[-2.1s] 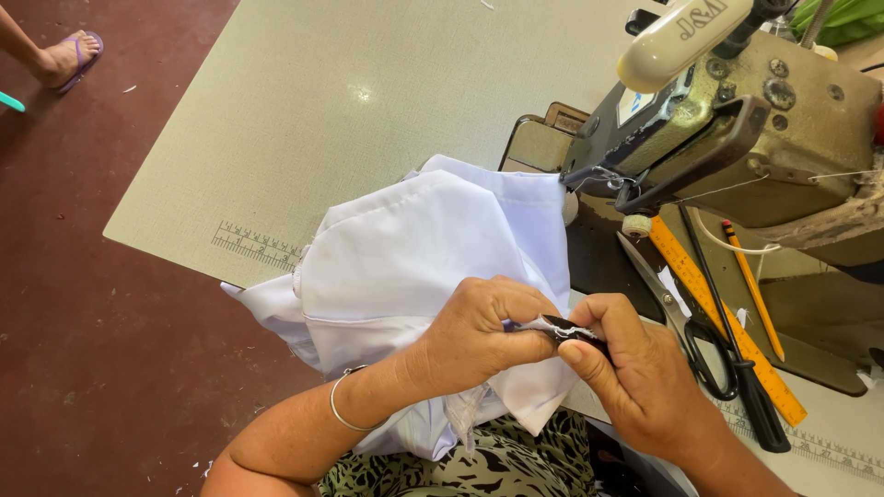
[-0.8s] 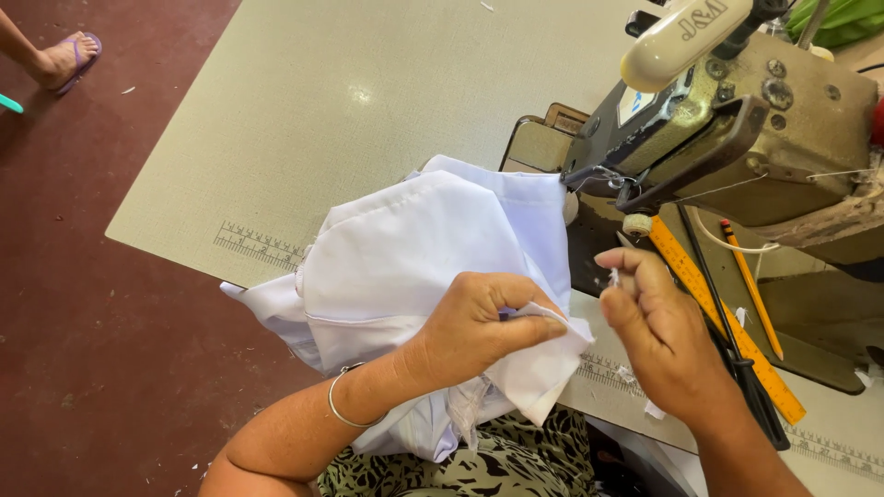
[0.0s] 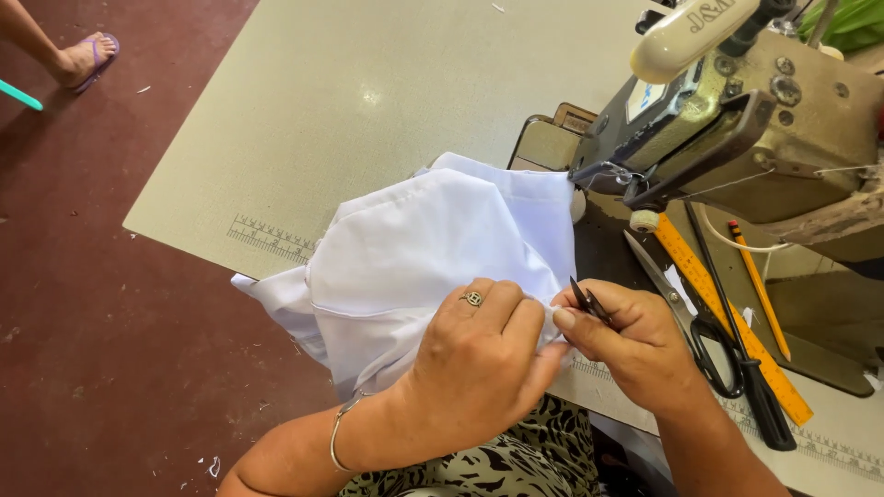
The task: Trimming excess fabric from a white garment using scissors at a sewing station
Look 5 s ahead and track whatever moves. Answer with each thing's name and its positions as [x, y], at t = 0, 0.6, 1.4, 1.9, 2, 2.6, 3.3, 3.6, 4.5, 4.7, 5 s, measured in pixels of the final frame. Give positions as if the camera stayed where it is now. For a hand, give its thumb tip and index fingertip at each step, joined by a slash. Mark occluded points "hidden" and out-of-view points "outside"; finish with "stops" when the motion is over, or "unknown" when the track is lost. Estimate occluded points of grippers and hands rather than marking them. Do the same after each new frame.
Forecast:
small black thread snips: [590, 304] [582, 299] [570, 359] [570, 333] [567, 332] [544, 370] [533, 356] [538, 362] [547, 364] stops
left hand: [568, 342]/[528, 335] [539, 332]/[524, 332] [522, 340]/[472, 347] [500, 312]/[493, 332] [497, 317]/[494, 319] [498, 333]/[476, 341] [488, 330]/[488, 344] [491, 332]/[491, 352] [506, 333]/[507, 350] [509, 335]/[515, 347] [511, 338]/[512, 353]
right hand: [560, 314]/[560, 332] [557, 318]/[553, 325] [539, 356]/[538, 343] [532, 347]/[524, 328] [528, 346]/[523, 328] [509, 357]/[514, 328] [553, 364]/[523, 356] [554, 363]/[526, 372] [563, 366]/[537, 370] [559, 365]/[536, 374] [555, 365]/[532, 381]

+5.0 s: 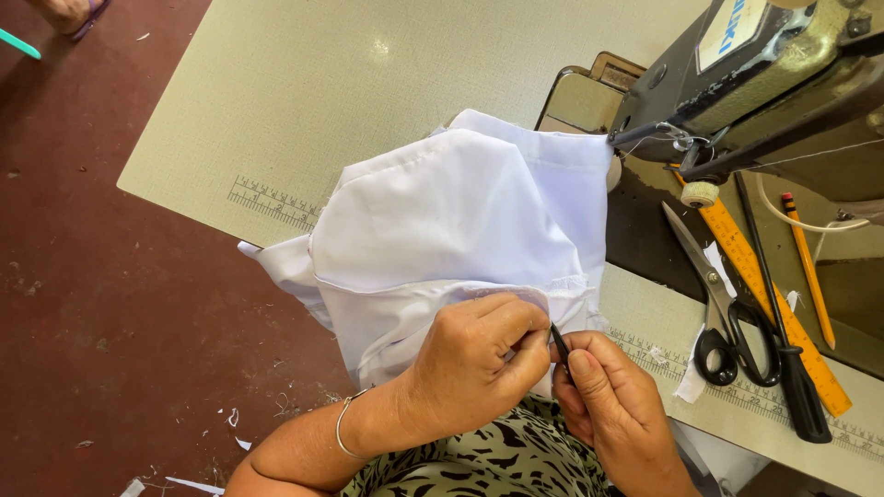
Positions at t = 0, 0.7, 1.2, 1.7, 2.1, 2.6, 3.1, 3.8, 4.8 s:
small black thread snips: [564, 352] [591, 302] [609, 304] [595, 349] [571, 339] [570, 341] [584, 309] [599, 292] [564, 351]
left hand: [530, 328]/[531, 345] [530, 331]/[532, 352] [545, 316]/[506, 335] [541, 305]/[521, 337] [539, 319]/[511, 353] [532, 324]/[507, 360] [536, 328]/[522, 353] [536, 320]/[493, 343] [520, 335]/[469, 345]
right hand: [574, 354]/[548, 368] [564, 316]/[561, 332] [580, 313]/[571, 319] [617, 363]/[581, 345] [589, 352]/[565, 352] [586, 352]/[568, 352] [567, 325]/[558, 318] [567, 306]/[567, 324] [582, 367]/[559, 368]

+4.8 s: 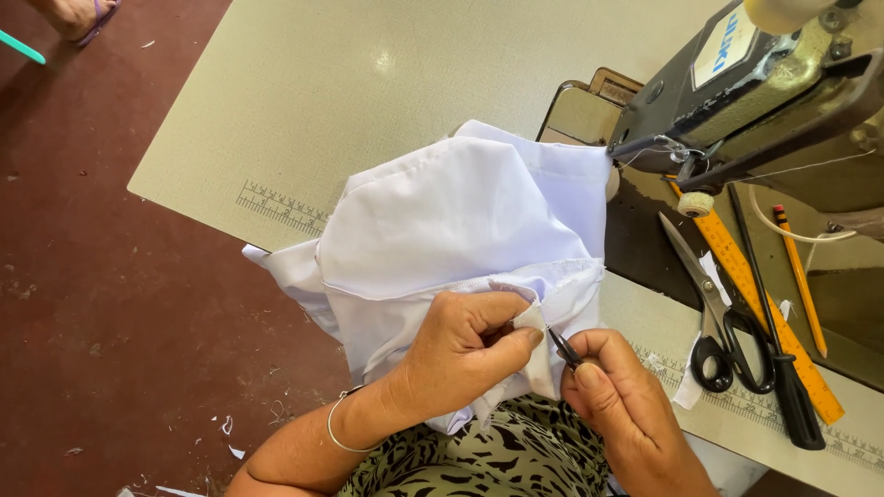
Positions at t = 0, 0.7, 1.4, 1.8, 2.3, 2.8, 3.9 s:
small black thread snips: [566, 351] [561, 347] [582, 331] [596, 285] [568, 345] [568, 349] [587, 339]
left hand: [525, 334]/[476, 342] [530, 335]/[483, 354] [541, 337]/[487, 361] [527, 310]/[486, 343] [538, 329]/[490, 359] [539, 336]/[499, 365] [535, 339]/[491, 368]
right hand: [585, 366]/[561, 368] [575, 361]/[550, 364] [553, 337]/[548, 345] [578, 303]/[572, 273] [593, 349]/[573, 354] [592, 354]/[572, 356] [553, 338]/[550, 350]

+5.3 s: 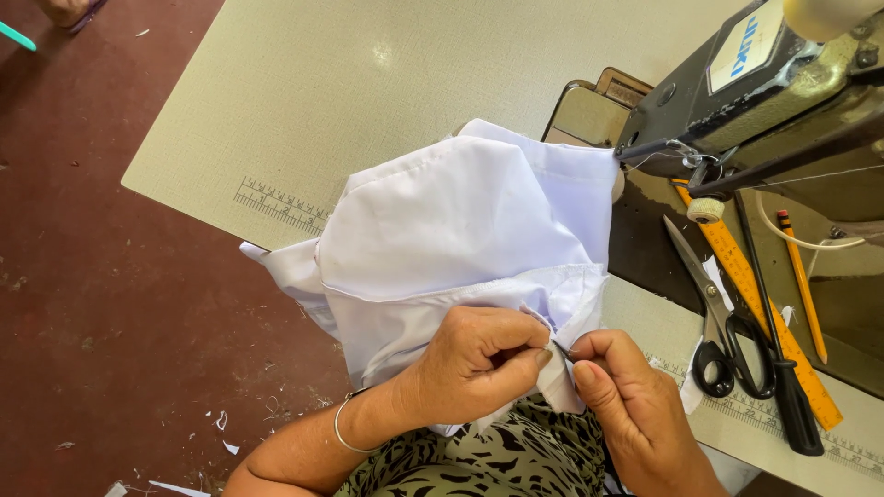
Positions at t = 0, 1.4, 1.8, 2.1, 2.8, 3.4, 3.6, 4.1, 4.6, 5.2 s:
small black thread snips: [566, 355] [574, 365] [570, 367] [568, 366] [569, 369] [590, 343] [575, 359] [604, 325] [574, 367] [574, 366]
left hand: [534, 345]/[510, 369] [532, 348]/[512, 366] [534, 352]/[512, 367] [536, 356]/[509, 374] [532, 364]/[513, 380] [530, 370]/[499, 385] [556, 379]/[482, 383] [530, 333]/[487, 358] [547, 352]/[529, 374] [539, 359]/[512, 383]
right hand: [585, 365]/[571, 371] [597, 367]/[580, 397] [592, 369]/[578, 397] [589, 370]/[575, 394] [588, 372]/[578, 399] [557, 355]/[559, 338] [552, 358]/[549, 364] [578, 325]/[575, 309] [592, 390]/[586, 353] [592, 387]/[583, 357]

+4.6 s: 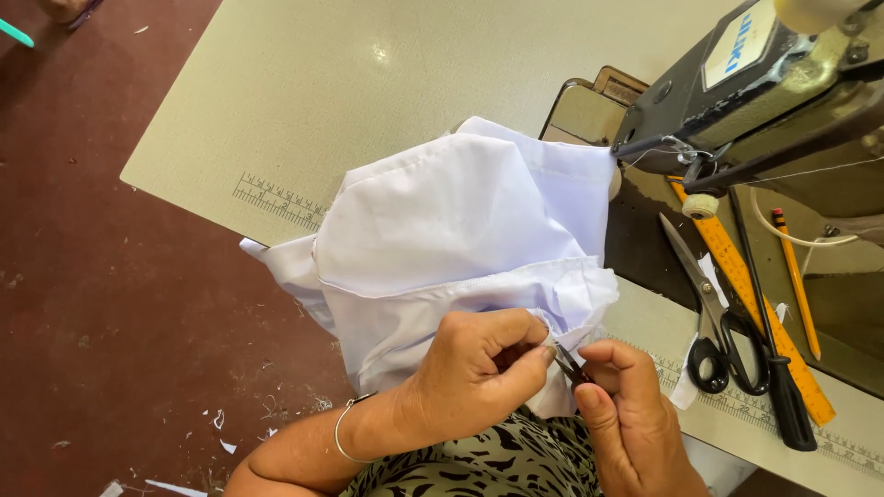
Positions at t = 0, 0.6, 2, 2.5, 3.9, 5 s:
small black thread snips: [570, 366] [570, 365] [592, 377] [572, 365] [631, 343] [563, 357]
left hand: [544, 350]/[526, 372] [536, 357]/[509, 381] [539, 341]/[512, 365] [536, 353]/[519, 377] [535, 336]/[480, 351] [542, 349]/[489, 368]
right hand: [589, 388]/[582, 352] [588, 385]/[579, 356] [621, 384]/[594, 357] [599, 375]/[578, 369] [627, 361]/[606, 313] [580, 370]/[566, 387]

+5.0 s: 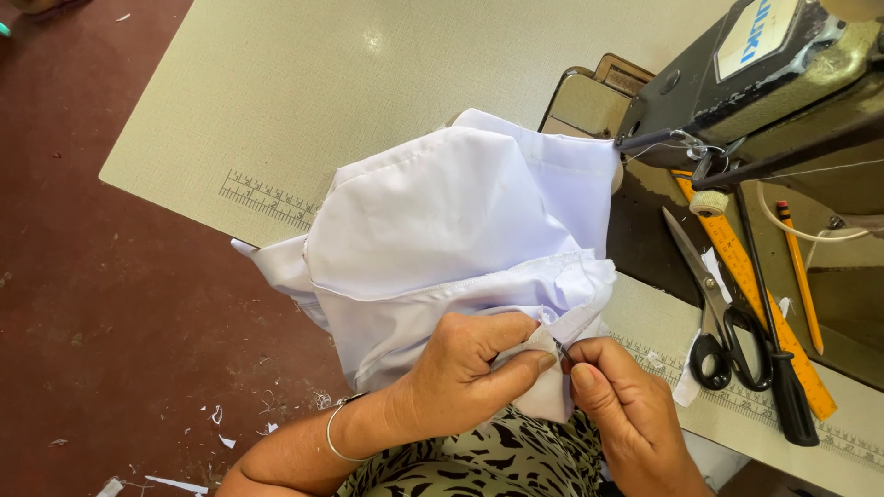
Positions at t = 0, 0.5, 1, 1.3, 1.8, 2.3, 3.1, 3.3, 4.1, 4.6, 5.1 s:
small black thread snips: [565, 353] [613, 371] [619, 337] [611, 382] [601, 380] [595, 377] [614, 343] [609, 363] [591, 370] stops
left hand: [544, 348]/[490, 369] [552, 366]/[526, 390] [562, 354]/[569, 371] [571, 349]/[574, 364] [573, 353]/[574, 374] [571, 357]/[567, 382] [553, 359]/[550, 385] [560, 378]/[547, 395] [566, 350]/[565, 369] [565, 350]/[556, 376] [557, 352]/[529, 386]
right hand: [582, 367]/[567, 383] [579, 370]/[567, 356] [599, 364]/[592, 333] [635, 387]/[592, 393] [623, 388]/[584, 397] [610, 388]/[591, 404] [584, 355]/[580, 371] [582, 371]/[571, 374] [617, 384]/[580, 386] [610, 379]/[583, 394] [601, 381]/[592, 397]

